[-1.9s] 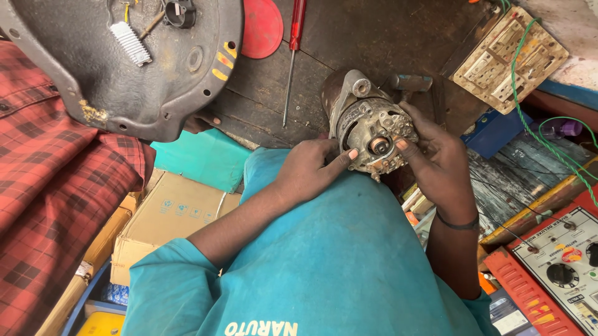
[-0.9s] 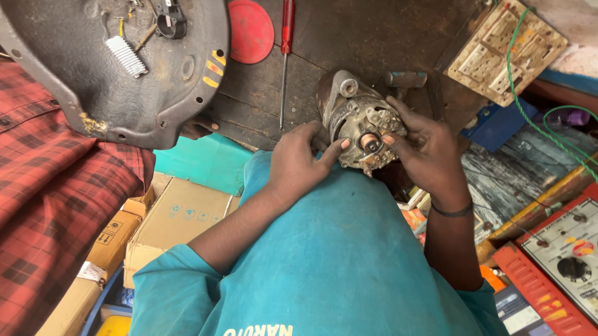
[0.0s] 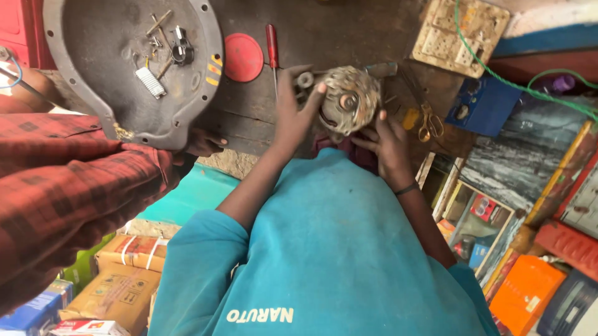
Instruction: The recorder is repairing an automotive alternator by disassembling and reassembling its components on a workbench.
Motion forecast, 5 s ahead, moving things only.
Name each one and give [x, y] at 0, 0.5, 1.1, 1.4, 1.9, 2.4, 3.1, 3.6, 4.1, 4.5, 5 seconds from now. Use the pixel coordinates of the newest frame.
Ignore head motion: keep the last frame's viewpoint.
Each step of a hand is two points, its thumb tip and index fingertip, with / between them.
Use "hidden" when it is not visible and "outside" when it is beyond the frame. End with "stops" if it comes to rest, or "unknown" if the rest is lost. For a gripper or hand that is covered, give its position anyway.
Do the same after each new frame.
metal alternator: [344, 100] [339, 105] [337, 108] [335, 109] [322, 98] stops
maroon cloth rag: [353, 152] [353, 152] [353, 152] [353, 152] [353, 152] [351, 159] [343, 169] [332, 161] [300, 177] stops
left hand: [325, 90]/[312, 70] [311, 102]/[318, 87] [310, 96]/[324, 85] [306, 96]/[319, 85] [293, 119]/[297, 103] [312, 137]/[296, 116] [270, 138]/[272, 140] [161, 42]/[155, 34] [130, 32]/[124, 27] [143, 75]/[143, 77] [287, 163]/[284, 154]
right hand: [384, 111]/[369, 106] [373, 107]/[360, 99] [368, 100]/[357, 91] [367, 101]/[359, 89] [366, 140]/[367, 133] [381, 159]/[382, 146] [362, 153]/[369, 138] [351, 157]/[359, 143] [379, 159]/[395, 150] [364, 153]/[366, 144] [305, 176]/[307, 160]

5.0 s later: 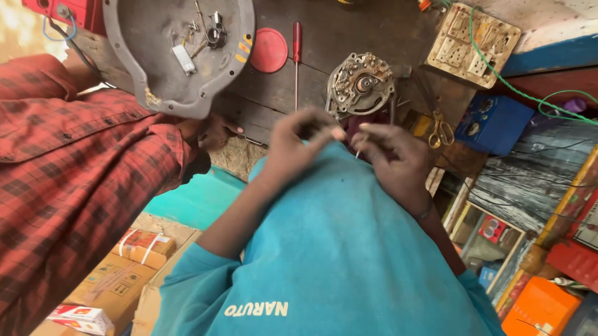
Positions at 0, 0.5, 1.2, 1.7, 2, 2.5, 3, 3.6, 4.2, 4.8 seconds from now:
long thin bolt: [359, 150] [352, 114] [350, 113] [351, 115] [349, 113] [351, 111] [346, 115] stops
left hand: [339, 133]/[334, 126] [337, 127]/[324, 102] [326, 112]/[328, 108] [331, 115]/[334, 106] [326, 117]/[332, 114] [324, 117]/[333, 115] [326, 117]/[334, 115] [330, 119]/[334, 111] stops
right hand: [357, 145]/[362, 127] [356, 114]/[359, 111] [353, 119]/[356, 113] [357, 117]/[364, 113] [355, 118]/[361, 112] [355, 120]/[361, 116] [350, 123]/[352, 116] [349, 122]/[348, 114] [348, 120]/[348, 112] [349, 121]/[352, 114]

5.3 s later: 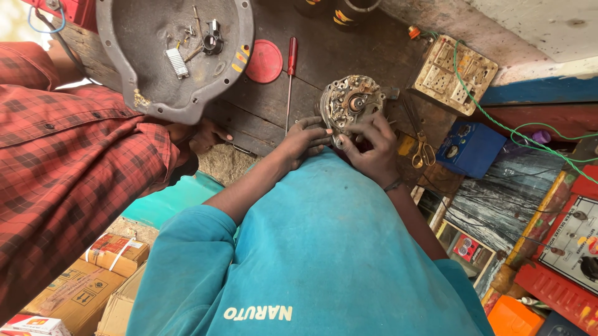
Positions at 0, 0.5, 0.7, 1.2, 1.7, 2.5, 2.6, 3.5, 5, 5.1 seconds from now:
long thin bolt: [198, 21] [198, 21] [198, 21] [198, 21] [198, 21] hidden hidden [297, 94] [316, 107] [317, 106]
long thin bolt: [193, 54] [193, 54] [193, 54] hidden hidden hidden hidden hidden [303, 112] [303, 111]
left hand: [328, 130]/[322, 120] [329, 130]/[320, 117] [315, 118]/[313, 105] [183, 48]/[182, 41] [185, 34]/[175, 29] [198, 21]/[183, 23] [194, 14]/[181, 18] [298, 98]/[300, 108] [316, 111]/[319, 119] [316, 110]/[320, 119]
right hand: [342, 136]/[350, 128] [339, 132]/[351, 127] [342, 132]/[351, 129] [333, 134]/[342, 129] [330, 136]/[340, 126] [327, 129]/[334, 121] [328, 128]/[340, 124] [338, 131]/[350, 126] stops

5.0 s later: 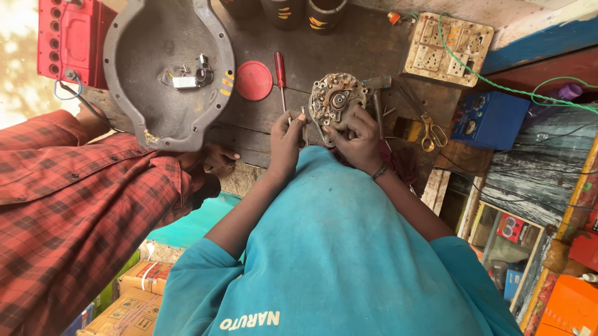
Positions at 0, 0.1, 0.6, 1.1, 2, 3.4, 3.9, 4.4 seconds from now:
long thin bolt: [303, 112] [303, 111] [309, 75] [311, 77] hidden hidden hidden hidden
long thin bolt: [290, 119] [290, 118] [282, 82] [306, 97] [352, 125] [370, 125] [370, 83] [370, 89]
left hand: [301, 116]/[306, 123] [301, 115]/[307, 122] [307, 77]/[305, 71] [309, 75]/[306, 68] [309, 130]/[309, 98] [315, 79]/[325, 78] stops
right hand: [327, 130]/[335, 129] [325, 131]/[334, 126] [328, 133]/[336, 121] [327, 134]/[336, 123] [343, 132]/[348, 121] [369, 126]/[370, 121] [376, 80]/[379, 77] [375, 89]/[379, 87]

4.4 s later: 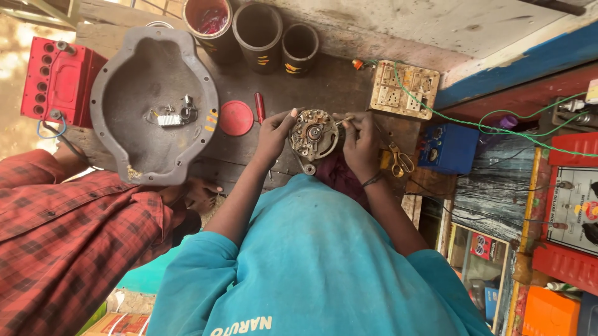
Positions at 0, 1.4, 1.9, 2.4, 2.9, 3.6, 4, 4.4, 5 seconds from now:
left hand: [295, 113]/[303, 110] [302, 116]/[292, 113] [294, 121]/[294, 114] [296, 118]/[296, 116] [296, 123]/[296, 120] [297, 122]/[294, 124] [296, 122]/[298, 117] [296, 124]/[297, 119] [297, 123]/[291, 119]
right hand: [346, 120]/[350, 118] [336, 123]/[342, 120] stops

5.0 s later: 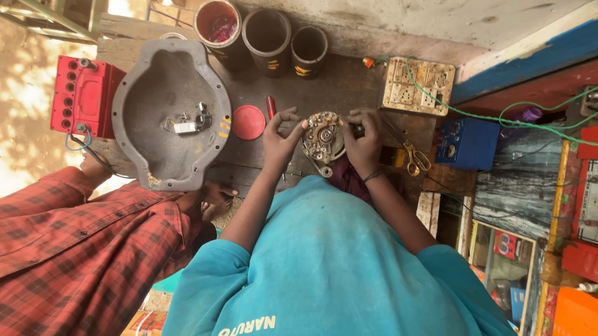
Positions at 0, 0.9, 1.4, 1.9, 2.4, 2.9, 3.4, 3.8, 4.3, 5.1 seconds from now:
T-handle socket wrench: hidden hidden hidden hidden hidden hidden hidden [396, 193] [381, 172] [427, 151]
right hand: [342, 121]/[350, 122] [342, 121]/[352, 117] [344, 121]/[351, 124] [343, 121]/[350, 123] [344, 119]/[348, 120] [350, 118]/[357, 115] [379, 170]/[382, 167] [349, 173]/[363, 165] [381, 180]/[392, 173] [405, 168]/[412, 164]

